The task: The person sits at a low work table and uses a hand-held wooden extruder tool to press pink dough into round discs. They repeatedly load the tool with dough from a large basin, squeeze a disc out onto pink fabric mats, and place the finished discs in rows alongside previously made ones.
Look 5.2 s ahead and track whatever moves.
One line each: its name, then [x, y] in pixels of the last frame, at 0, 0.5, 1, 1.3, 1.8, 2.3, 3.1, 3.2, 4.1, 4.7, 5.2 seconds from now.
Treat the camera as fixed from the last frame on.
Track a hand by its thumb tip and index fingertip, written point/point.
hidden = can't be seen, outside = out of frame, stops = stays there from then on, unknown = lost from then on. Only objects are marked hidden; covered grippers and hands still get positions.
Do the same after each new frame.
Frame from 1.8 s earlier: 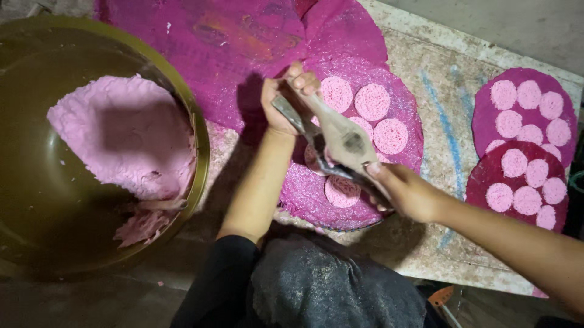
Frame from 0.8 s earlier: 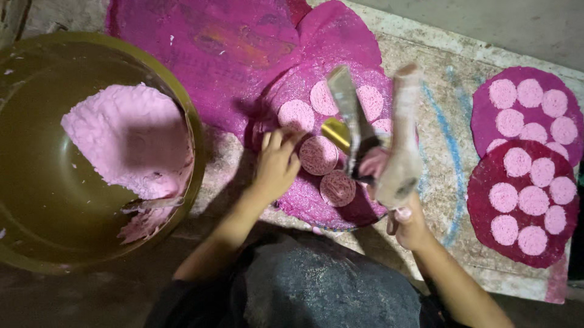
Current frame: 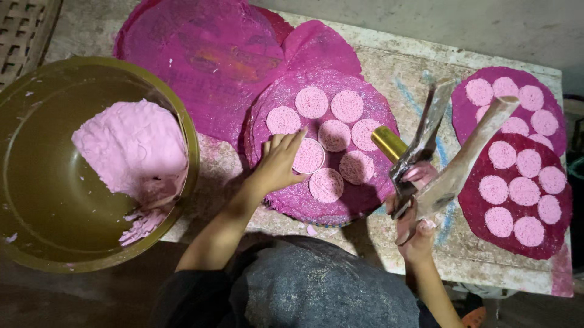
wooden dough extruder with brass nozzle: [422, 173] [424, 181] [411, 180] [330, 183] [296, 172] [301, 163] [294, 163] [298, 160] [418, 171] [411, 150] [411, 143]
white ring mold: [307, 156] [286, 173] [289, 181] [290, 180] [291, 179] [291, 179] [291, 179] [291, 179] [280, 176] [235, 205] [242, 213]
left hand: [306, 179]/[303, 126] [290, 196]/[276, 143] [293, 204]/[280, 153] [263, 151]/[294, 120] [203, 129]/[230, 135] [220, 121]/[242, 128] [214, 114]/[237, 124] [217, 115]/[240, 125] [294, 192]/[263, 147] [248, 212]/[222, 180] [266, 155]/[252, 140]
right hand: [426, 224]/[409, 186] [428, 231]/[417, 188] [421, 233]/[405, 190] [378, 212]/[357, 200] [330, 171]/[342, 178] [333, 167]/[341, 162] [324, 165]/[326, 162] [329, 164]/[338, 168] [436, 206]/[399, 186] [400, 161]/[423, 166] [382, 152]/[396, 146]

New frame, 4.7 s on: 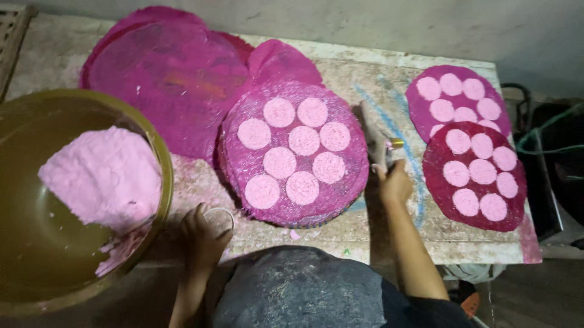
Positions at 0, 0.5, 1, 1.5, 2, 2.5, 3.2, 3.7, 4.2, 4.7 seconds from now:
wooden dough extruder with brass nozzle: [379, 146] [376, 139] [376, 139] [376, 139] [376, 139] [376, 139] [379, 147] [411, 127] [205, 286] outside
white ring mold: [218, 221] [225, 226] [225, 226] [225, 226] hidden hidden [217, 219] [250, 191] [274, 183] [274, 183]
magenta mat with nine dough discs: [294, 153] [294, 153] [299, 159] [307, 159] [434, 193] [475, 214] [468, 208] stops
left hand: [233, 228]/[203, 199] [244, 169]/[228, 156] [245, 148]/[239, 129] [242, 141]/[247, 116] [364, 141]/[381, 121] [414, 152]/[432, 143] [210, 210]/[187, 198] [236, 189]/[231, 187] [256, 270]/[269, 243] [164, 291]/[166, 262]
right hand: [371, 158]/[393, 160] [353, 152]/[365, 145] [349, 143]/[363, 132] [356, 133]/[358, 132] [472, 196]/[470, 195] [485, 258]/[500, 258] [370, 161]/[386, 132] [402, 147]/[412, 139] [295, 245]/[285, 213] [239, 282]/[245, 258]

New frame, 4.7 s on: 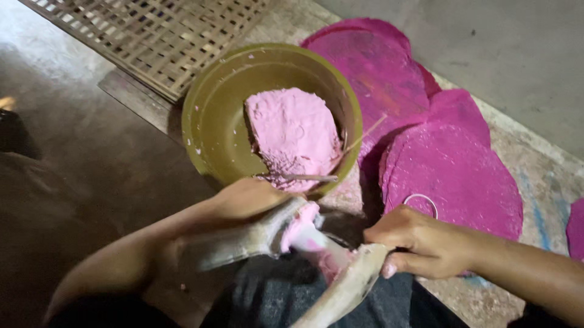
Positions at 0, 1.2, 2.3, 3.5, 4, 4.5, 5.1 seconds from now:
wooden dough extruder with brass nozzle: [310, 244] [236, 150] [273, 108] [259, 111] [279, 133] [271, 125] [249, 124]
dough-covered metal spatula: [301, 177] [355, 119] [316, 129] [310, 127] [312, 143] stops
left hand: [288, 237]/[301, 216] [242, 182]/[244, 164] [297, 143]/[298, 139] [278, 142]/[279, 133] [276, 135]/[269, 97] [279, 138]/[269, 101] [249, 116]/[227, 90]
right hand: [385, 273]/[382, 257] [389, 139]/[370, 116] [318, 143]/[317, 121] [322, 144]/[319, 121] [341, 157]/[318, 141] [326, 157]/[316, 137] [349, 152]/[330, 142]

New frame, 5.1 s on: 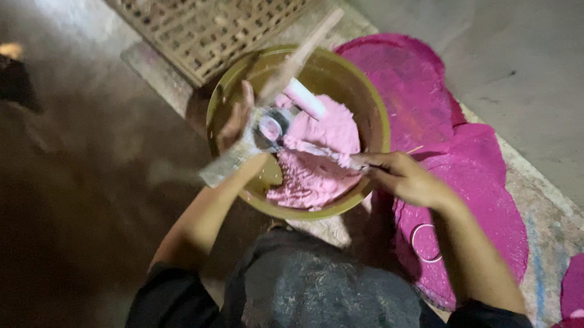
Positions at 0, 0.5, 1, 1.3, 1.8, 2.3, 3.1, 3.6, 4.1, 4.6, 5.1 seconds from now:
wooden dough extruder with brass nozzle: [270, 124] [248, 138] [252, 134] [255, 132] [289, 150] [284, 145] [270, 147] [259, 127] [266, 113] [244, 94] [377, 205]
dough-covered metal spatula: [328, 156] [283, 155] [305, 184] [329, 197] [315, 158] [307, 152] [326, 158] [328, 142] [334, 159] [317, 171] [307, 173]
left hand: [270, 115]/[253, 84] [257, 131]/[245, 115] [265, 134]/[253, 112] [266, 139]/[260, 114] [297, 162]/[300, 129] [289, 153]/[294, 117] [286, 157]/[283, 118] [274, 136]/[270, 113] [281, 125]/[268, 94] [265, 110]/[255, 87] [346, 220]/[355, 198]
right hand: [366, 171]/[348, 157] [313, 180]/[317, 170] [327, 199]/[305, 187] [358, 205]/[334, 192] [342, 163]/[333, 150] [335, 163]/[326, 150] [378, 174]/[364, 158] [370, 163]/[363, 147] [340, 164]/[335, 144] [331, 186]/[318, 163] [476, 209]/[485, 144]

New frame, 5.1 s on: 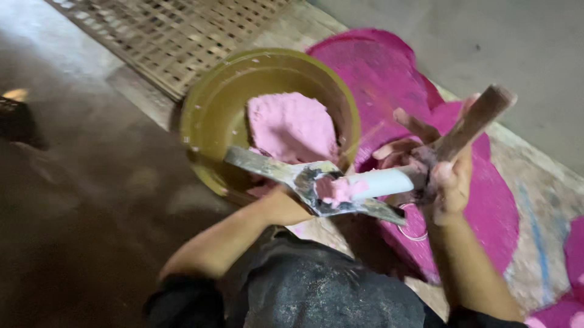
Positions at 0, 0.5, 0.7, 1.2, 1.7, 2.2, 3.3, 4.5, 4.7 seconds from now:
wooden dough extruder with brass nozzle: [356, 187] [392, 265] [430, 243] [459, 252] [442, 228] [435, 228] [434, 213] [540, 306] [540, 304]
round magenta mat: [456, 210] [456, 210] [456, 210] [456, 210] [456, 210] [456, 210] [456, 210] [430, 207] [438, 211]
dough-covered metal spatula: [290, 167] [278, 169] stops
left hand: [333, 208]/[340, 185] [383, 270]/[387, 263] [418, 250]/[418, 247] [408, 186]/[435, 176] [380, 155]/[393, 156] [386, 158]/[398, 162] [394, 141]/[409, 148] [374, 171]/[363, 144] [377, 205]/[376, 175]
right hand: [435, 171]/[441, 111] [409, 279]/[432, 237] [495, 284]/[449, 234] [510, 295]/[454, 306] [484, 253]/[457, 280] [465, 252]/[459, 287] [454, 241]/[446, 254] outside/[504, 306] outside/[501, 302]

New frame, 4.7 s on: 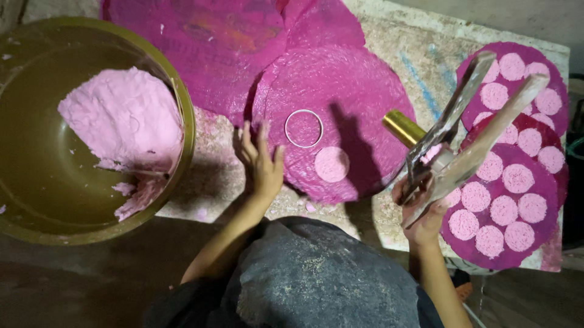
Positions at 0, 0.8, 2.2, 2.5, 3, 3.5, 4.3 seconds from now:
wooden dough extruder with brass nozzle: [440, 162] [343, 146] [327, 116] [327, 112] [355, 111] [428, 140] [272, 257]
white ring mold: [304, 128] [304, 128] [304, 128] [304, 128] [302, 136] [299, 101] [287, 92]
left hand: [284, 141]/[265, 114] [251, 68]/[299, 66] [244, 61]/[265, 75] [243, 52]/[266, 69] [310, 151]/[297, 101] [308, 126]/[285, 63] [252, 247]/[265, 231]
right hand: [444, 207]/[415, 173] [378, 155]/[372, 185] [351, 122]/[358, 133] [351, 121]/[353, 124] [390, 136]/[373, 144] [437, 178]/[407, 176] [295, 277]/[306, 244]

